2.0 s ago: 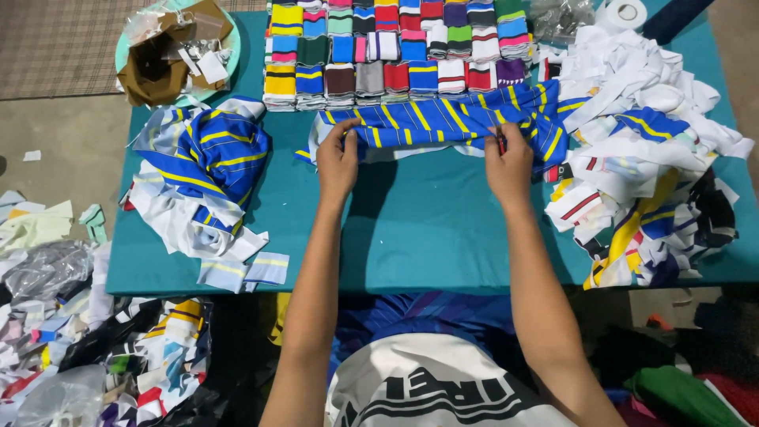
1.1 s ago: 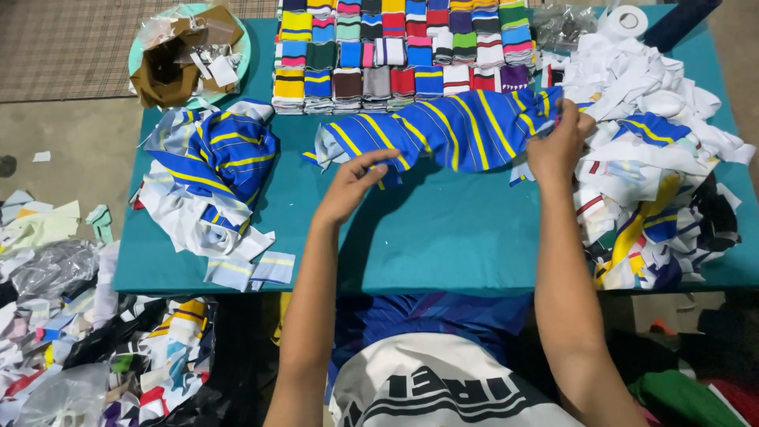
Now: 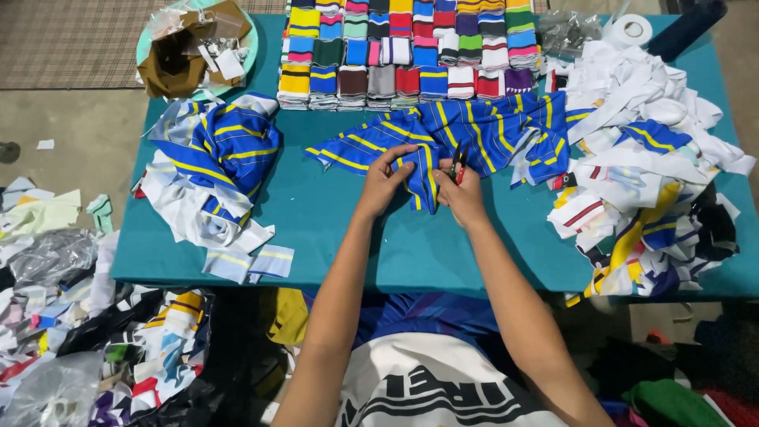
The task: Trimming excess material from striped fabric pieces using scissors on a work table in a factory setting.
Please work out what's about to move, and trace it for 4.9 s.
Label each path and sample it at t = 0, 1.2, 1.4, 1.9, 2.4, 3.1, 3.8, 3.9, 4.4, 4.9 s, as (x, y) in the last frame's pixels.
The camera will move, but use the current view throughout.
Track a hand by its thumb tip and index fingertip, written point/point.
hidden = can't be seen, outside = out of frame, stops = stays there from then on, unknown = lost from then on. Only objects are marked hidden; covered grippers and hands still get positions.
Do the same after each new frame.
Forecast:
small black and red scissors: (457, 165) (425, 165) (423, 168) (422, 165) (422, 168) (422, 167) (424, 167) stops
left hand: (414, 165)/(418, 146) (410, 158)/(400, 123) (414, 158)/(403, 122) (416, 162)/(405, 122) (415, 164)/(404, 124) (416, 166)/(406, 123) (422, 169)/(411, 125) (417, 168)/(405, 123) (427, 172)/(419, 128) (428, 171)/(418, 127)
right hand: (433, 171)/(436, 166) (434, 158)/(420, 166) (431, 160)/(419, 168) (428, 154)/(419, 170) (424, 154)/(422, 177) (426, 154)/(422, 178) stops

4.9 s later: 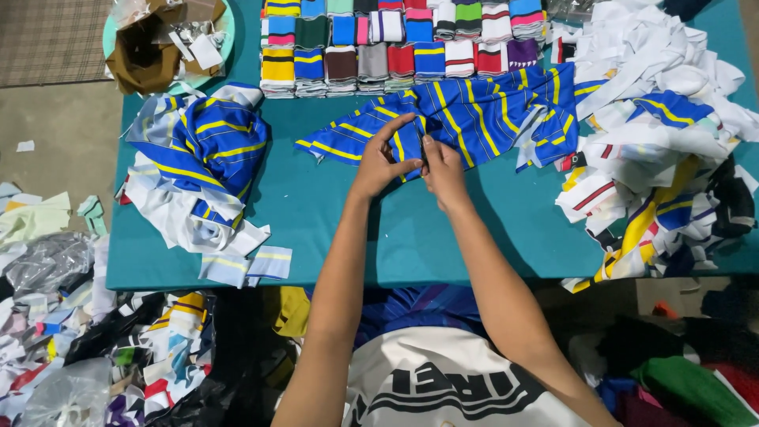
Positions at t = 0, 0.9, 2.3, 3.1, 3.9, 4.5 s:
small black and red scissors: (423, 149) (426, 150) (476, 143) (522, 126) (510, 140) (509, 149)
left hand: (425, 160)/(412, 112) (427, 173)/(416, 117) (374, 123)/(376, 100) (393, 153)/(388, 111) (391, 149)/(393, 121) (388, 130)/(404, 115)
right hand: (427, 137)/(422, 163) (431, 135)/(427, 161) (471, 145)/(473, 136) (511, 118)/(508, 112) (502, 138)/(503, 128) (496, 137)/(502, 160)

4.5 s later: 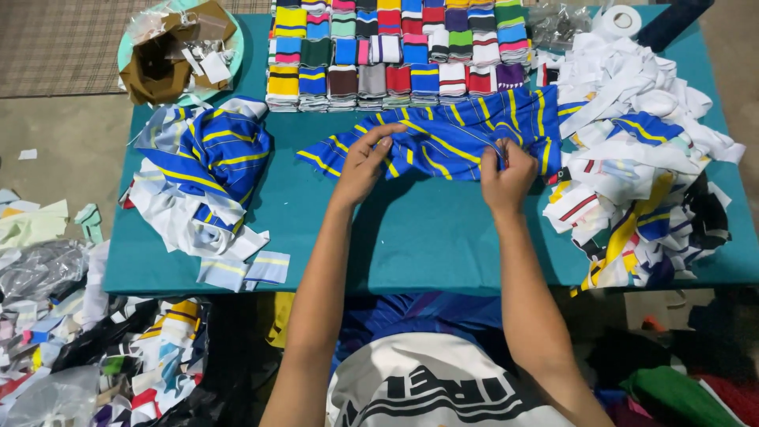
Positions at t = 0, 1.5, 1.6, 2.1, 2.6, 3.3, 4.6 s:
small black and red scissors: (502, 158) (434, 166) (438, 161) (435, 169) (446, 166) (423, 159) (425, 164)
left hand: (389, 137)/(405, 123) (410, 154)/(413, 136) (405, 147)/(410, 131) (415, 154)/(411, 125) (406, 153)/(400, 123) (408, 154)/(399, 121) (414, 168)/(406, 128)
right hand: (490, 147)/(496, 168) (429, 168)/(429, 153) (434, 158)/(434, 147) (427, 164)/(430, 156) (435, 158)/(438, 157) (429, 163)/(420, 157) (426, 156)/(428, 184)

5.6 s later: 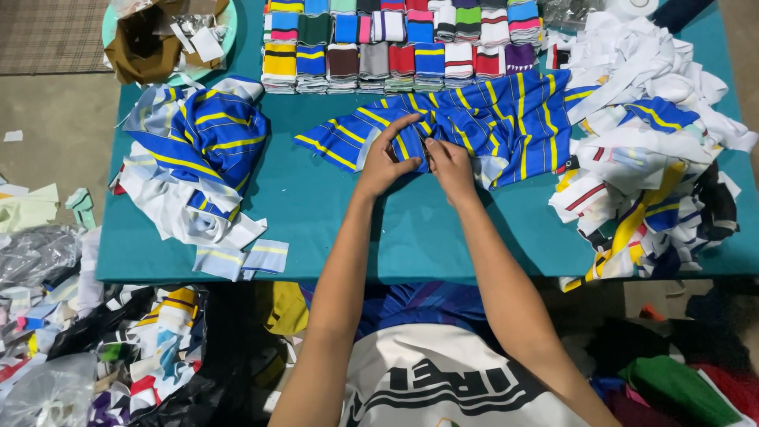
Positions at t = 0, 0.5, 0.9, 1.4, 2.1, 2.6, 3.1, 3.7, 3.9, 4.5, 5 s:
small black and red scissors: (426, 147) (437, 145) (478, 147) (507, 133) (450, 168) (433, 183) (429, 160) stops
left hand: (422, 161)/(416, 114) (412, 150)/(400, 109) (387, 128)/(392, 101) (391, 120)/(403, 102) (416, 158)/(416, 119) (418, 169)/(412, 121) (421, 158)/(407, 114) (419, 162)/(407, 114) (417, 162)/(406, 114) (421, 166)/(412, 116) (425, 171)/(419, 120)
right hand: (428, 141)/(431, 169) (443, 140)/(433, 154) (474, 151)/(478, 142) (492, 131)/(490, 125) (449, 165)/(436, 184) (436, 162)/(429, 184) (430, 147)/(432, 177) stops

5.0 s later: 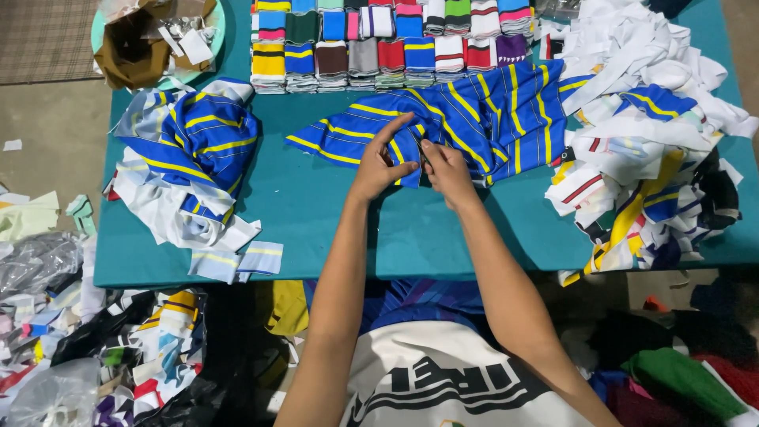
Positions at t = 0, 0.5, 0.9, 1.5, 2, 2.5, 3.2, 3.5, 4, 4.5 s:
small black and red scissors: (422, 153) (421, 152) (481, 143) (488, 133) (422, 165) stops
left hand: (417, 164)/(409, 112) (415, 159)/(403, 109) (371, 125)/(379, 102) (394, 141)/(398, 110) (411, 158)/(402, 110) (410, 160)/(400, 111) (410, 166)/(401, 110) (410, 174)/(405, 113) stops
right hand: (422, 138)/(425, 168) (427, 143)/(424, 168) (470, 143)/(477, 134) (467, 126)/(471, 124) (426, 147)/(420, 172) stops

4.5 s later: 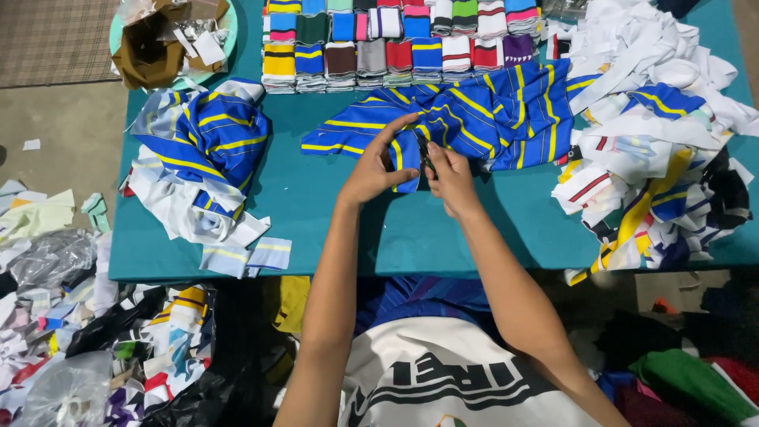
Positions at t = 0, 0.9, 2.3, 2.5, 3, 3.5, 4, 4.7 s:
small black and red scissors: (427, 159) (489, 137) (425, 167) stops
left hand: (416, 173)/(414, 112) (370, 130)/(373, 104) (415, 155)/(407, 110) stops
right hand: (430, 141)/(427, 168) (479, 138)/(484, 132) (430, 142)/(428, 171) stops

